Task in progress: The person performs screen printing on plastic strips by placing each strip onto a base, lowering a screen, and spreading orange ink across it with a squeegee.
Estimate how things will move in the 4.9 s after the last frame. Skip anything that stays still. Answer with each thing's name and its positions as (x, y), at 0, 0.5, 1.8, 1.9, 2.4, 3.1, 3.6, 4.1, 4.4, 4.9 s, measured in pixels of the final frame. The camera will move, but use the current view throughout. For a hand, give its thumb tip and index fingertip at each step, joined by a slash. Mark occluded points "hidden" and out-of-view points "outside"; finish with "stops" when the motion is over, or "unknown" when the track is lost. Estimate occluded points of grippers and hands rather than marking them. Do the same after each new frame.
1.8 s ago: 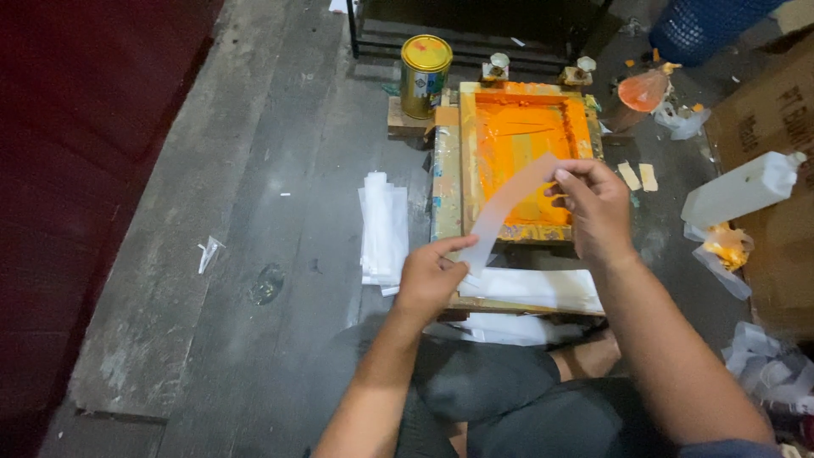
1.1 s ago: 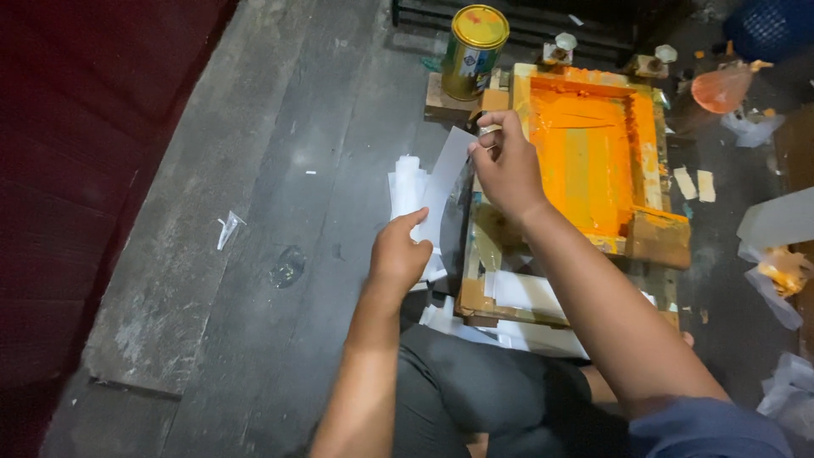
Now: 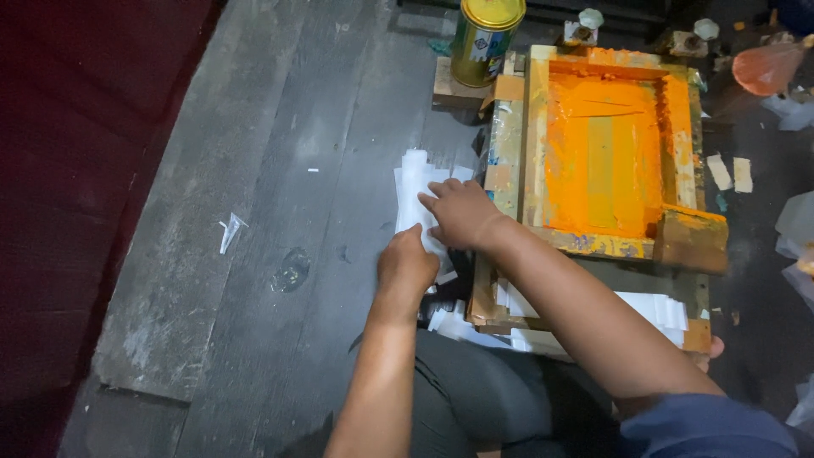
translucent plastic strip: hidden hidden hidden hidden (622, 324) (590, 274) (604, 275) (619, 306) (604, 297) (591, 311)
left hand: (425, 258)/(419, 230) (442, 247)/(419, 225) (556, 318)/(567, 308) (558, 316)/(567, 308) (582, 308)/(589, 304) (596, 292)/(579, 290) (593, 318)/(589, 296) (600, 351)/(601, 314) (587, 339)/(578, 317) (579, 359)/(577, 344)
right hand: (430, 231)/(421, 196) (590, 297)/(576, 260) (652, 329)/(640, 310) (653, 331)/(643, 312) (659, 322)/(654, 322) (640, 305)/(626, 304) (625, 309)/(622, 297) (626, 335)/(619, 320) (594, 322)/(594, 305) (584, 341)/(590, 329)

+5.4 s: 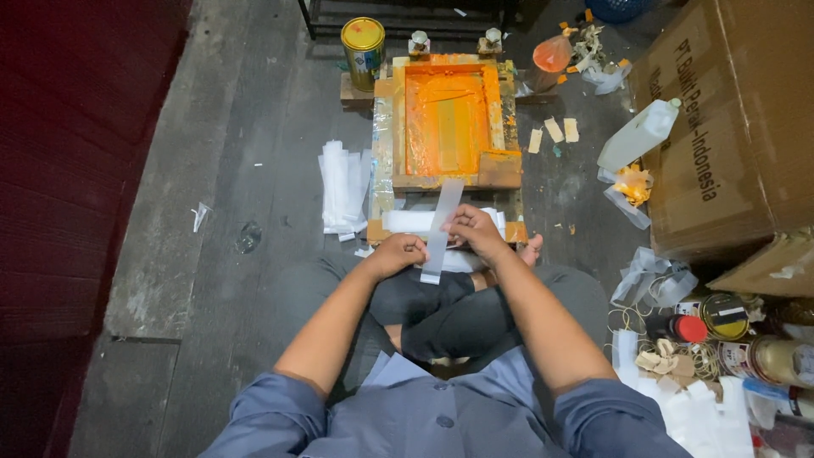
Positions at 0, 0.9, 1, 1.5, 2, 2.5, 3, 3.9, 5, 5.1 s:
translucent plastic strip: (440, 229) (444, 228) (444, 229) (445, 235) (450, 224) (442, 212) (443, 211) (437, 222) (435, 181) (434, 172)
wooden printing screen with orange ink: (450, 121) (450, 121) (450, 121) (450, 121) (450, 121) (450, 121) (450, 121) (449, 119) (447, 68) (448, 63)
left hand: (427, 259)/(429, 253) (429, 253)/(429, 255) (430, 254)/(430, 257) (428, 247)/(427, 254) (425, 254)/(426, 242) (421, 245)/(420, 235) (420, 247)/(421, 237) (422, 251)/(425, 238) (428, 206)/(421, 189) (432, 190)/(426, 176)
right hand: (445, 227)/(448, 221) (464, 211)/(465, 208) (465, 212)/(466, 207) (467, 202)/(463, 196) (461, 209)/(457, 193) (435, 247)/(432, 228) (442, 232)/(440, 217) (471, 195)/(472, 164) (489, 89)/(487, 72) (489, 83)/(489, 65)

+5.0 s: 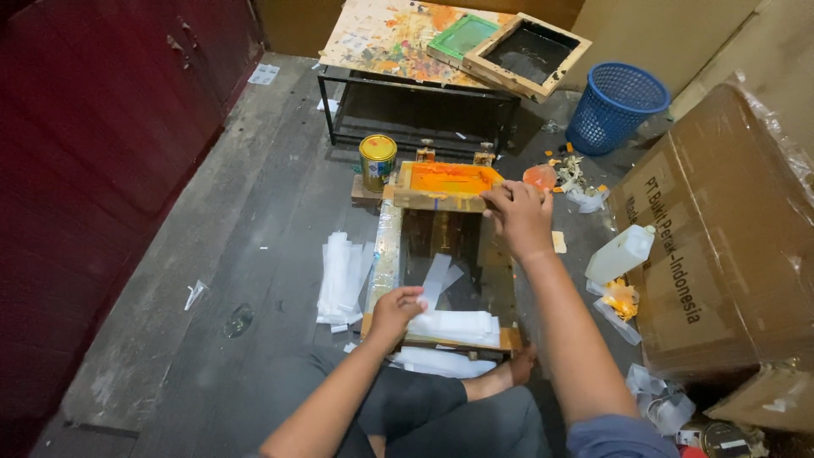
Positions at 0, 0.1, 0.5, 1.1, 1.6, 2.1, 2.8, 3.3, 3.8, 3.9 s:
translucent plastic strip: (434, 282) (433, 275) (442, 243) (444, 241) (446, 249) hidden hidden hidden hidden hidden
wooden printing screen with orange ink: (450, 184) (451, 180) (452, 179) (451, 180) (451, 189) (449, 227) stops
wooden squeegee: hidden hidden hidden hidden hidden (495, 259) (488, 260) (465, 232) (442, 223) (442, 224)
left hand: (426, 307)/(420, 288) (430, 291)/(425, 277) (444, 275)/(433, 262) (452, 284)/(448, 271) (444, 282)/(442, 268) (366, 293)/(363, 285) (373, 295)/(375, 306) (373, 294)/(375, 301) (373, 293)/(365, 278) (373, 293)/(365, 278)
right hand: (487, 209)/(486, 195) (487, 204)/(488, 189) (488, 203)/(487, 188) (488, 206)/(487, 192) (487, 220)/(485, 203) (474, 284)/(471, 271) (481, 280)/(471, 266) (474, 242)/(464, 220) (434, 220)/(430, 211) (437, 223)/(429, 216)

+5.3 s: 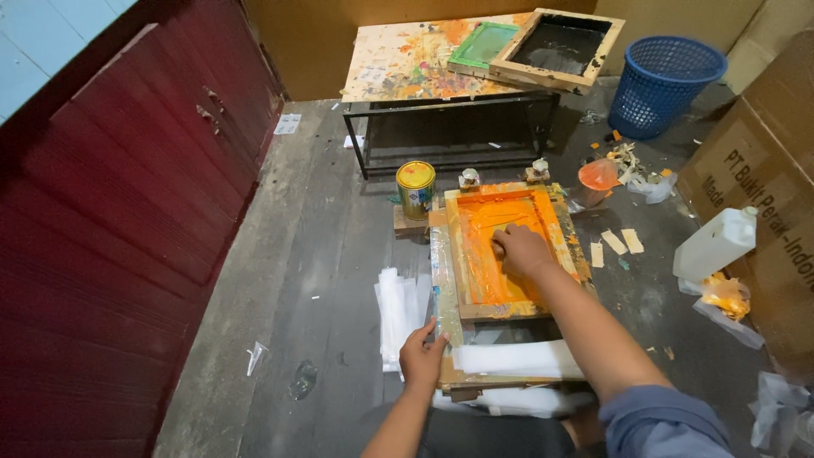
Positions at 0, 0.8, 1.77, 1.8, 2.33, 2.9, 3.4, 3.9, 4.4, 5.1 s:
wooden squeegee: (507, 249) (508, 245) (506, 249) (506, 249) (516, 298) (500, 262) (511, 301) (503, 264) (513, 299) (511, 300)
right hand: (507, 268)/(500, 252) (506, 261)/(501, 247) (505, 261)/(498, 252) (503, 260)/(496, 250) (516, 294)/(509, 301) (499, 265)/(495, 266) (508, 297)/(499, 305) (503, 274)/(497, 269) (512, 293)/(503, 300) (512, 301)/(502, 303)

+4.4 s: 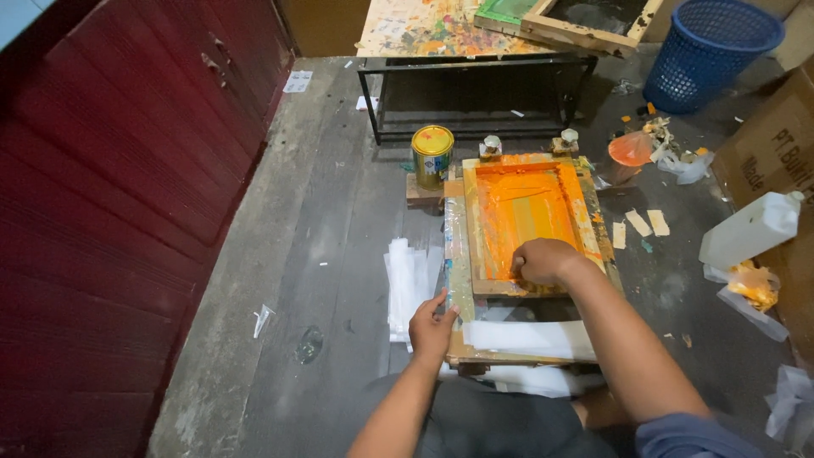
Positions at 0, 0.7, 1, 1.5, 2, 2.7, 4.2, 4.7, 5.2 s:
wooden printing screen with orange ink: (528, 223) (528, 223) (528, 223) (528, 223) (528, 223) (528, 223) (537, 222) (537, 214) (548, 197)
wooden squeegee: (530, 276) (527, 278) (521, 232) (530, 267) (586, 269) (601, 271) (606, 271) (609, 247) (626, 219)
right hand: (530, 270)/(518, 277) (528, 278)/(518, 280) (518, 246)/(509, 231) (534, 269)/(520, 261) (590, 282)/(563, 259) (590, 292)/(566, 271) (574, 297)/(573, 260) (580, 278)/(578, 250) (591, 251)/(599, 223)

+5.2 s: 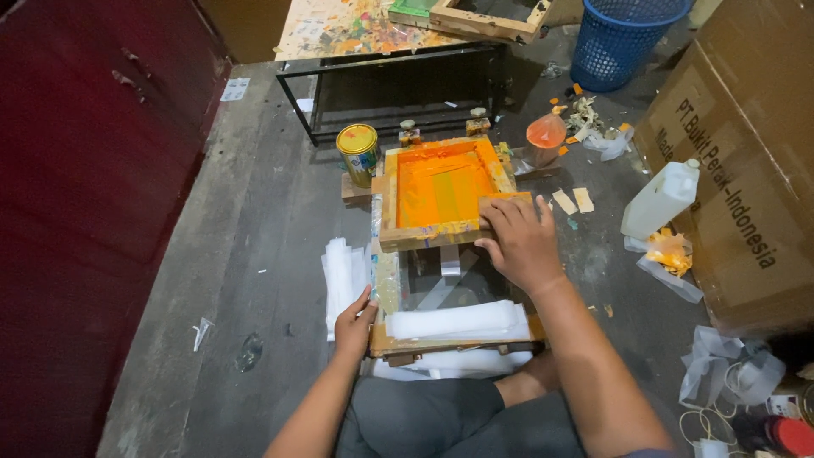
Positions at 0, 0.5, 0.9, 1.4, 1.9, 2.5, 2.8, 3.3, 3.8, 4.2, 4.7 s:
translucent plastic strip: (449, 258) (449, 258) (449, 258) (446, 249) (445, 257) (434, 286) (421, 309) (407, 290) (392, 286) (408, 275) (425, 292)
wooden printing screen with orange ink: (445, 190) (445, 181) (448, 182) (457, 182) (461, 185) (462, 194) (457, 204) (456, 217) stops
wooden squeegee: (504, 206) (504, 192) (507, 195) (515, 196) (518, 202) (518, 217) (515, 232) (511, 256) stops
left hand: (373, 304)/(366, 288) (377, 302)/(368, 284) (450, 289)/(443, 266) (442, 275)/(421, 264) (429, 281)/(417, 280) (418, 325)/(422, 306) (398, 349)/(404, 323) (382, 336)/(386, 318) (391, 324)/(389, 311) (401, 335)/(399, 325) (404, 344)/(401, 335)
right hand: (481, 239)/(484, 212) (478, 224)/(484, 194) (478, 226)/(484, 193) (483, 226)/(490, 197) (486, 230)/(491, 204) (491, 243)/(485, 207) (487, 260)/(474, 219) (476, 287)/(462, 245) (397, 312)/(393, 307) (410, 293)/(417, 296) (453, 252)/(454, 257)

